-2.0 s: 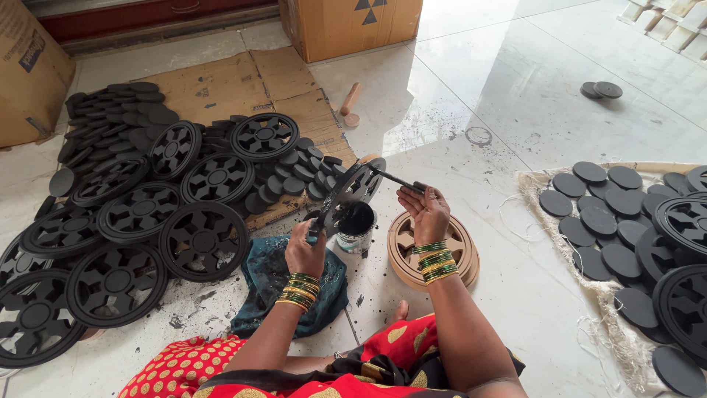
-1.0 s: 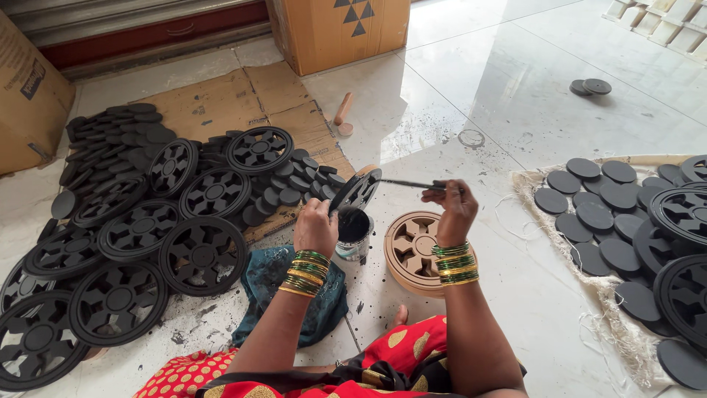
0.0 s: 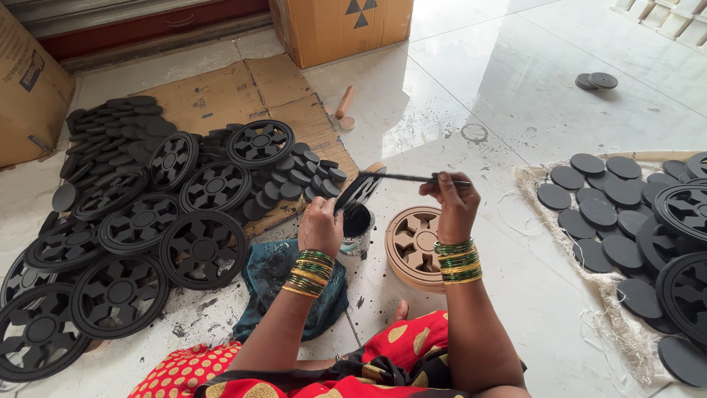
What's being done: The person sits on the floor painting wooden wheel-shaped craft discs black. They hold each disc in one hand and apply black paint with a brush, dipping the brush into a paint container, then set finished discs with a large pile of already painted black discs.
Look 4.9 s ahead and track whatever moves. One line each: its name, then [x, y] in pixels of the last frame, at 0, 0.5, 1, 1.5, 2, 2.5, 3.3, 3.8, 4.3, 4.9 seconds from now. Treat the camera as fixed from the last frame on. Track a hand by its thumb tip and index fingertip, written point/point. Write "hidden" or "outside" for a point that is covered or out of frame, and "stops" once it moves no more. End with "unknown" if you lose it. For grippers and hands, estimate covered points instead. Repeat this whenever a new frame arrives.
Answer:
thin black paintbrush: [414, 179] [406, 185] [406, 179] [402, 179] [401, 180] [390, 189] [411, 178] [407, 178] [400, 183] [377, 194]
left hand: [341, 213]/[333, 200] [341, 212]/[333, 198] [340, 212]/[332, 198] [342, 215]/[334, 200] [340, 212]/[332, 198] [337, 210]/[329, 197] [335, 207]/[326, 194] [331, 205]/[322, 192] stops
right hand: [444, 174]/[439, 177] [423, 183]/[419, 183] [418, 183]/[417, 182] [408, 184]/[409, 181] [410, 188]/[409, 184] [406, 194]/[402, 189] [424, 182]/[421, 181] [426, 182]/[421, 182] [416, 184]/[411, 185] [383, 204]/[383, 201]

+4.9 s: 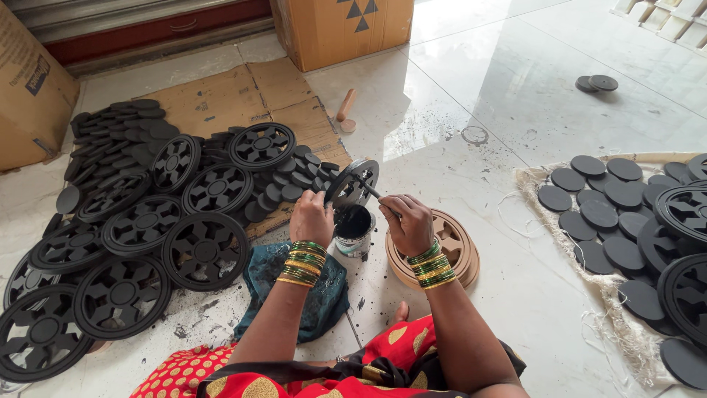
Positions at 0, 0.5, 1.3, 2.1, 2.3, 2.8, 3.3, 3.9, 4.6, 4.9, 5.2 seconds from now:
thin black paintbrush: [378, 196] [389, 185] [383, 195] [384, 189] [381, 191] [363, 215] [365, 214] [361, 215] [359, 220] [357, 226] [354, 227]
right hand: [383, 206]/[383, 203] [396, 195]/[398, 191] [390, 197]/[391, 194] [388, 200]/[389, 194] [384, 201]/[385, 196] [366, 222]/[366, 217] [366, 218]/[367, 214] [363, 219]/[364, 216] [360, 225]/[362, 222] [362, 229]/[362, 224] [356, 232]/[358, 227]

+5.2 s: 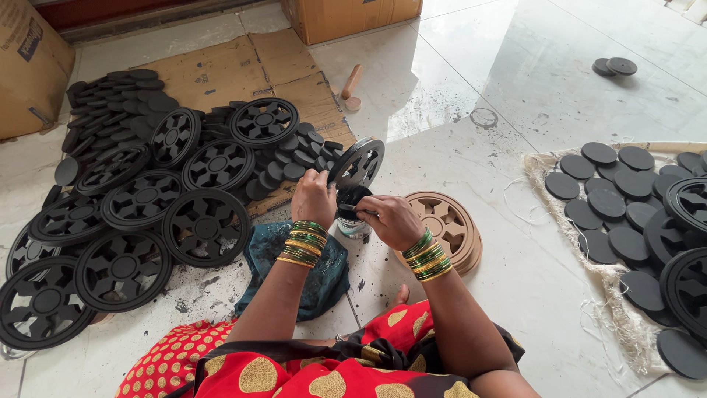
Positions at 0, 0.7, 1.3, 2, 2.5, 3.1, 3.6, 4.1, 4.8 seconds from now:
thin black paintbrush: [357, 209] [363, 203] [364, 207] [370, 195] [370, 205] [361, 207] [373, 208] [370, 213] [370, 213]
right hand: [359, 214]/[361, 209] [366, 210]/[366, 206] [368, 209]/[370, 205] [371, 203]/[375, 200] [373, 209]/[372, 204] [365, 211]/[365, 206] [388, 215]/[380, 213] [380, 216]/[374, 212] [381, 217]/[377, 213]

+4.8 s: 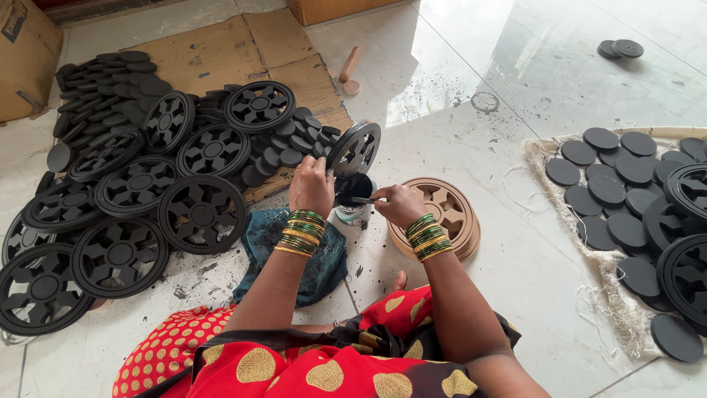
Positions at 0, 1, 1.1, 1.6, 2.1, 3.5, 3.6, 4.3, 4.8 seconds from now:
thin black paintbrush: [368, 200] [368, 198] [363, 199] [358, 198] [359, 200] [370, 200] [370, 206] [383, 168] [377, 170]
right hand: [379, 204]/[375, 200] [377, 203]/[373, 200] [373, 204]/[371, 203] [367, 205]/[362, 201] [366, 207]/[362, 201] [382, 204]/[374, 202] [381, 207]/[372, 204] [393, 179]/[391, 174] [392, 181]/[387, 174]

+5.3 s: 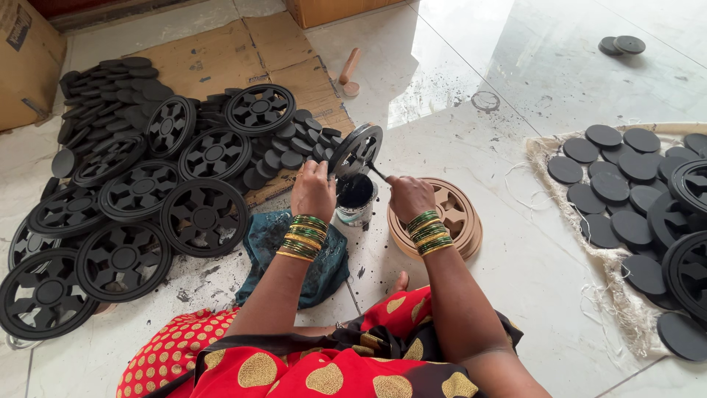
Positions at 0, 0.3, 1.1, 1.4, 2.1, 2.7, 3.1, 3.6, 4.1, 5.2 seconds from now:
partly painted black wooden wheel disc: [356, 155] [356, 154] [347, 168] [347, 168] [345, 168] [347, 167] [347, 168] [351, 171] [356, 176] [360, 173]
thin black paintbrush: [380, 174] [381, 174] [378, 167] [379, 167] [354, 182] [372, 172] [396, 156] [398, 154] [404, 156] [412, 149]
left hand: [333, 178]/[325, 161] [332, 178]/[324, 160] [319, 196]/[310, 184] [324, 197]/[309, 183] [318, 198]/[309, 184] [319, 197]/[309, 181] [320, 195]/[309, 180] [324, 202]/[316, 184] [332, 206]/[325, 188] [335, 207]/[328, 191]
right hand: [394, 184]/[387, 178] [392, 185]/[388, 177] [384, 175]/[383, 171] [388, 177]/[386, 173] [372, 191]/[365, 190] [384, 181]/[382, 169] [401, 164]/[403, 157] [411, 165]/[409, 157] [420, 164]/[415, 155] [424, 165]/[421, 162]

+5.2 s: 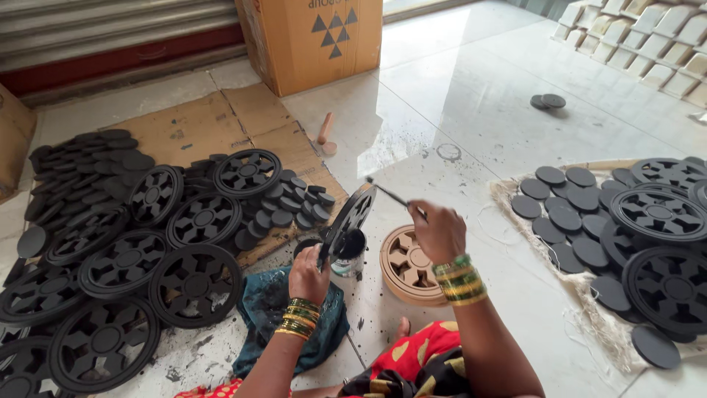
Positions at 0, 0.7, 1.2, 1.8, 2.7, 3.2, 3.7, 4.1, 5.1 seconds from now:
thin black paintbrush: [398, 199] [382, 204] [388, 192] [384, 193] [370, 232] [339, 255] [363, 253] [365, 246] [375, 224]
right hand: [410, 213]/[406, 210] [397, 208]/[394, 206] [396, 209]/[391, 204] [389, 210]/[386, 204] [377, 232]/[374, 224] [357, 268]/[352, 255] [376, 264]/[372, 257] [375, 256]/[372, 248] [389, 231]/[385, 226]

